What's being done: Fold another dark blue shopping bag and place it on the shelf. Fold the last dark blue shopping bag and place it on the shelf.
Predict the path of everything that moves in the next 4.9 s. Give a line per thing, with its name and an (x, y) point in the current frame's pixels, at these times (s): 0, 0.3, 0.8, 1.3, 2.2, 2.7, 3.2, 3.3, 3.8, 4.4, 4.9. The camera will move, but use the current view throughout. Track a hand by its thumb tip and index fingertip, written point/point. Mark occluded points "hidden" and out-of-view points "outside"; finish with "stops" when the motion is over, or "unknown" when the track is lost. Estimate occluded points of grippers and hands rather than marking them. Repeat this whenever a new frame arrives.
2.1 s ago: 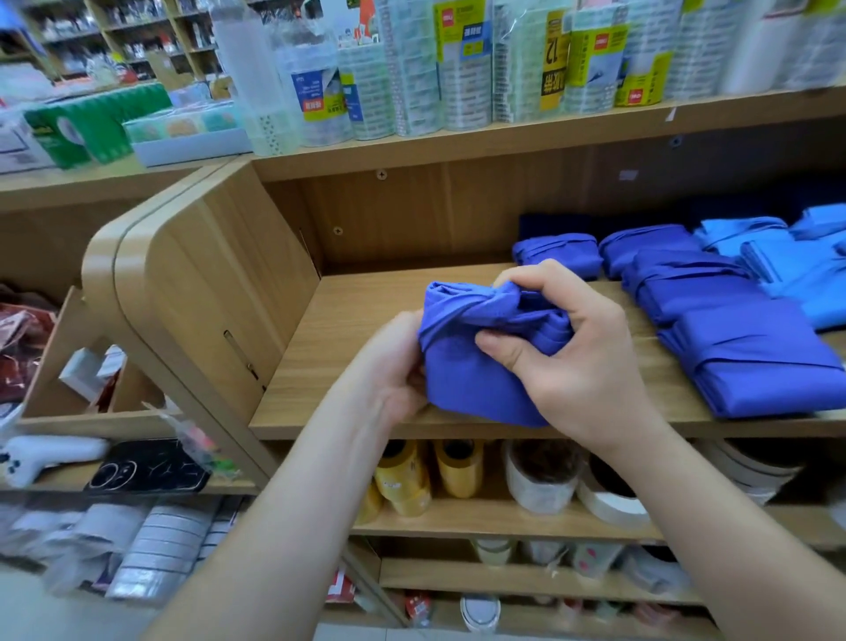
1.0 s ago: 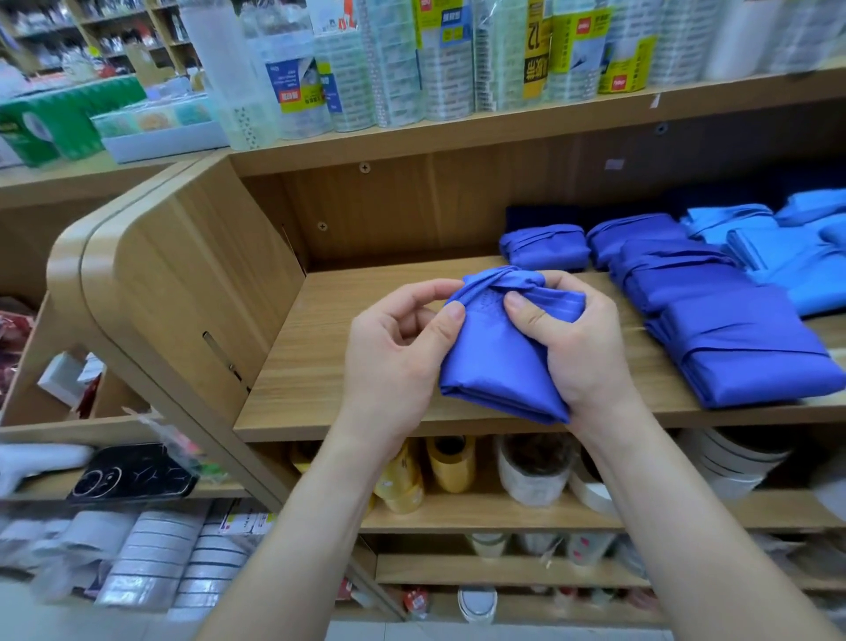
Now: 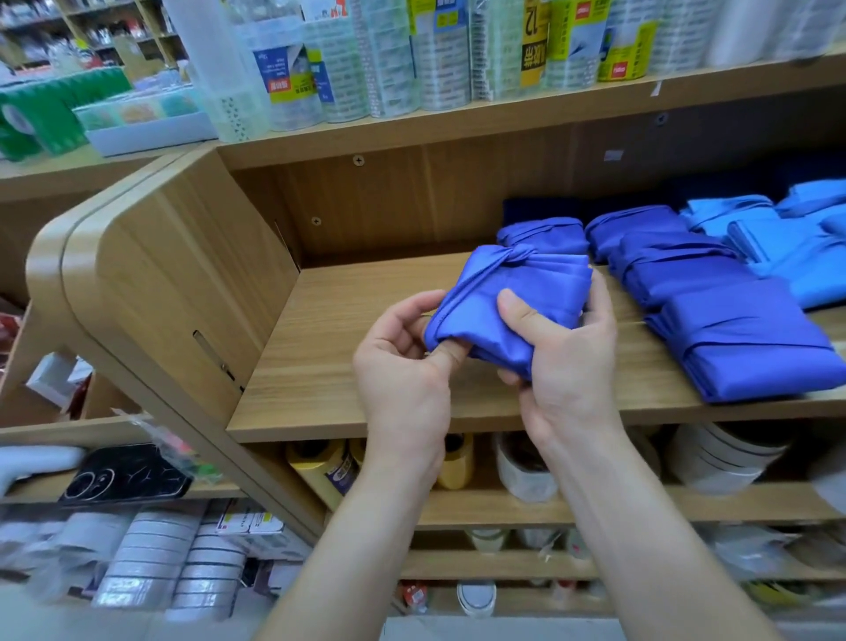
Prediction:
dark blue shopping bag: (509, 304) (514, 288) (520, 281) (513, 319) (596, 307) (567, 279) stops
left hand: (467, 338)/(449, 297) (475, 339)/(466, 302) (486, 356)/(489, 299) (546, 355)/(525, 346) (572, 283)/(565, 264) (555, 255)/(539, 260) (581, 299)/(547, 236) (582, 296)/(546, 234) (689, 335)/(703, 329) outside outside
right hand: (500, 297)/(533, 267) (504, 282)/(550, 252) (572, 244)/(566, 261) (583, 258)/(556, 283) (618, 278)/(600, 255) (704, 297)/(696, 249) (697, 286)/(714, 258) (729, 268)/(735, 248) outside unknown

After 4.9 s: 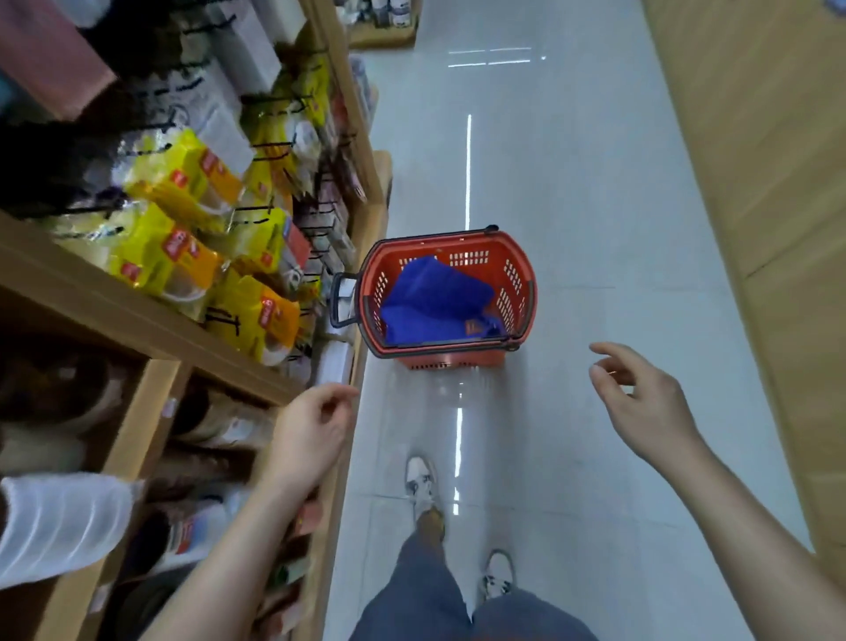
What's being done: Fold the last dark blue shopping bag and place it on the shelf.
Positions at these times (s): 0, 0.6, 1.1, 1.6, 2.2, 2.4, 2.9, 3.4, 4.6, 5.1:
dark blue shopping bag: (426, 324) (426, 324) (429, 316) (447, 299) (426, 257) (420, 225) (390, 243) (231, 501) hidden hidden
left hand: (344, 401)/(361, 395) (383, 301)/(385, 293) (412, 296)/(415, 290) (416, 298)/(428, 289) (410, 248)/(413, 242) (374, 218)/(386, 211) (284, 279)/(218, 233) outside unknown
right hand: (591, 371)/(585, 351) (468, 279)/(470, 266) (444, 293)/(449, 259) (460, 272)/(460, 281) (414, 234)/(413, 234) (446, 210)/(442, 162) (349, 167)/(361, 164) (117, 425)/outside unknown

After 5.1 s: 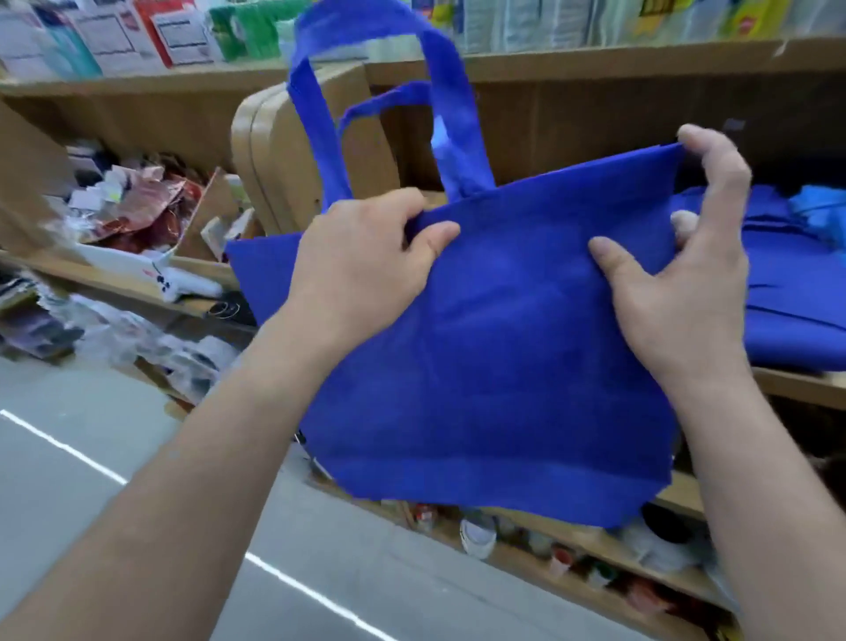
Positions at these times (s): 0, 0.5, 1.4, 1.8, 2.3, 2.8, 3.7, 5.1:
dark blue shopping bag: (489, 344) (477, 325) (480, 268) (481, 252) (487, 236) (488, 234) (482, 241) (478, 264)
left hand: (452, 218)/(406, 243) (500, 175)/(474, 170) (410, 280)/(437, 260) (360, 314)/(386, 298) (370, 250)/(363, 262) (345, 262)/(368, 216) (360, 333)/(408, 289) (357, 253)/(333, 255)
right hand: (598, 242)/(674, 136) (488, 302)/(500, 231) (462, 412)/(473, 302) (490, 339)/(478, 295) (608, 301)/(626, 308) (619, 295)/(647, 286) (615, 299)/(606, 263) (627, 291)/(663, 236)

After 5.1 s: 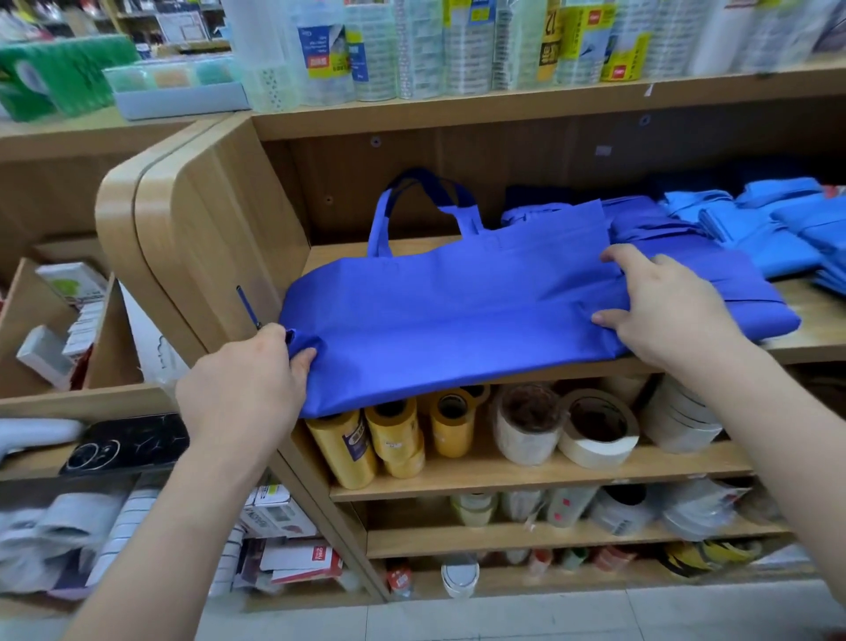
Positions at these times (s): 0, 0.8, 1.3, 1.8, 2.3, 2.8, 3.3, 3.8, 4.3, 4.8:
dark blue shopping bag: (452, 317) (464, 310) (455, 364) (458, 373) (474, 406) (474, 396) (471, 345) (449, 361) (431, 329) (433, 291)
left hand: (307, 337)/(273, 348) (294, 379)/(350, 365) (288, 370)/(272, 394) (435, 343)/(424, 341) (451, 413)/(430, 410) (469, 369)/(478, 358) (442, 315)/(449, 273) (376, 308)/(398, 251) (387, 319)/(393, 304) (417, 320)/(388, 282)
right hand: (594, 309)/(607, 254) (642, 324)/(607, 317) (617, 303)/(628, 279) (623, 315)/(603, 284) (579, 286)/(591, 209) (482, 312)/(428, 231) (473, 276)/(486, 263) (446, 315)/(432, 263) (490, 343)/(455, 327) (457, 325)/(474, 269)

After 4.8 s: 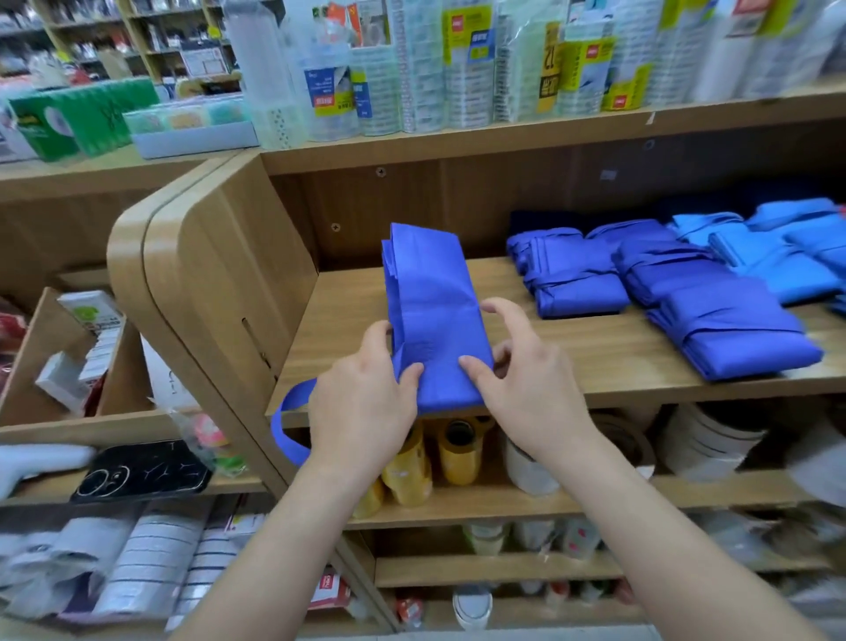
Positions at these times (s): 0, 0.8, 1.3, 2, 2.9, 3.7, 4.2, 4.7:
dark blue shopping bag: (436, 321) (445, 359) (442, 362) (465, 374) (443, 327) (457, 370) (448, 329) (450, 321)
left hand: (419, 350)/(391, 312) (440, 365)/(412, 322) (425, 323)/(432, 304) (451, 281)/(450, 260) (433, 329)/(412, 338) (421, 407)/(457, 376) (448, 352)/(437, 349) (455, 341)/(428, 361)
right hand: (460, 354)/(477, 299) (444, 287)/(484, 255) (452, 263)/(452, 252) (462, 273)/(464, 259) (464, 263)/(440, 285) (448, 302)/(458, 271) (464, 329)/(446, 302) (468, 284)/(464, 292)

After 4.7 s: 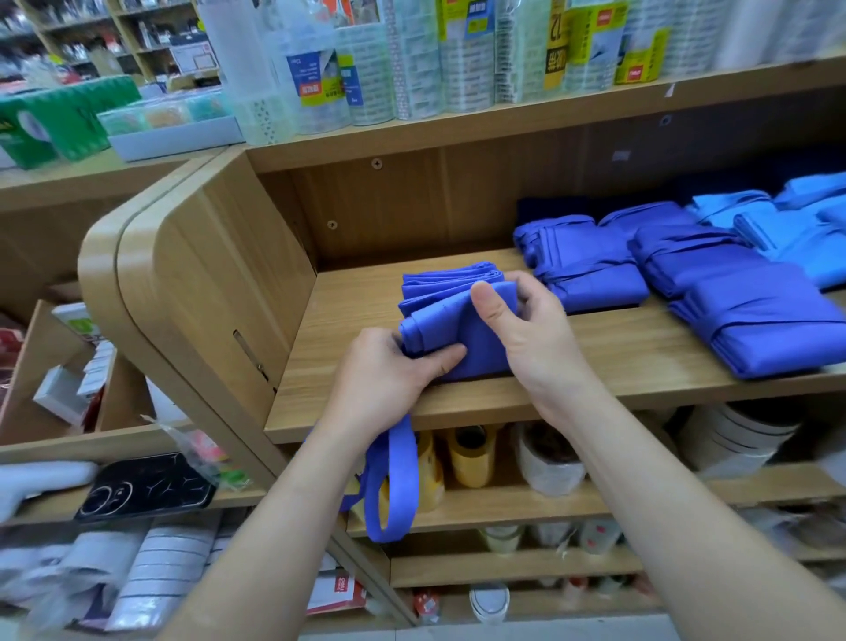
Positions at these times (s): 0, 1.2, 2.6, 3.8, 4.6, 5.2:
dark blue shopping bag: (456, 324) (506, 403) (591, 363) (550, 374) (592, 442) (580, 456)
left hand: (463, 345)/(434, 367) (496, 365)/(505, 333) (395, 386)/(421, 372) (382, 392)/(448, 256) (378, 378)/(363, 244) (377, 274)/(453, 273)
right hand: (474, 284)/(470, 292) (482, 407)/(497, 380) (567, 372)/(615, 359) (550, 377)/(538, 323) (508, 405)/(497, 418) (539, 439)/(479, 286)

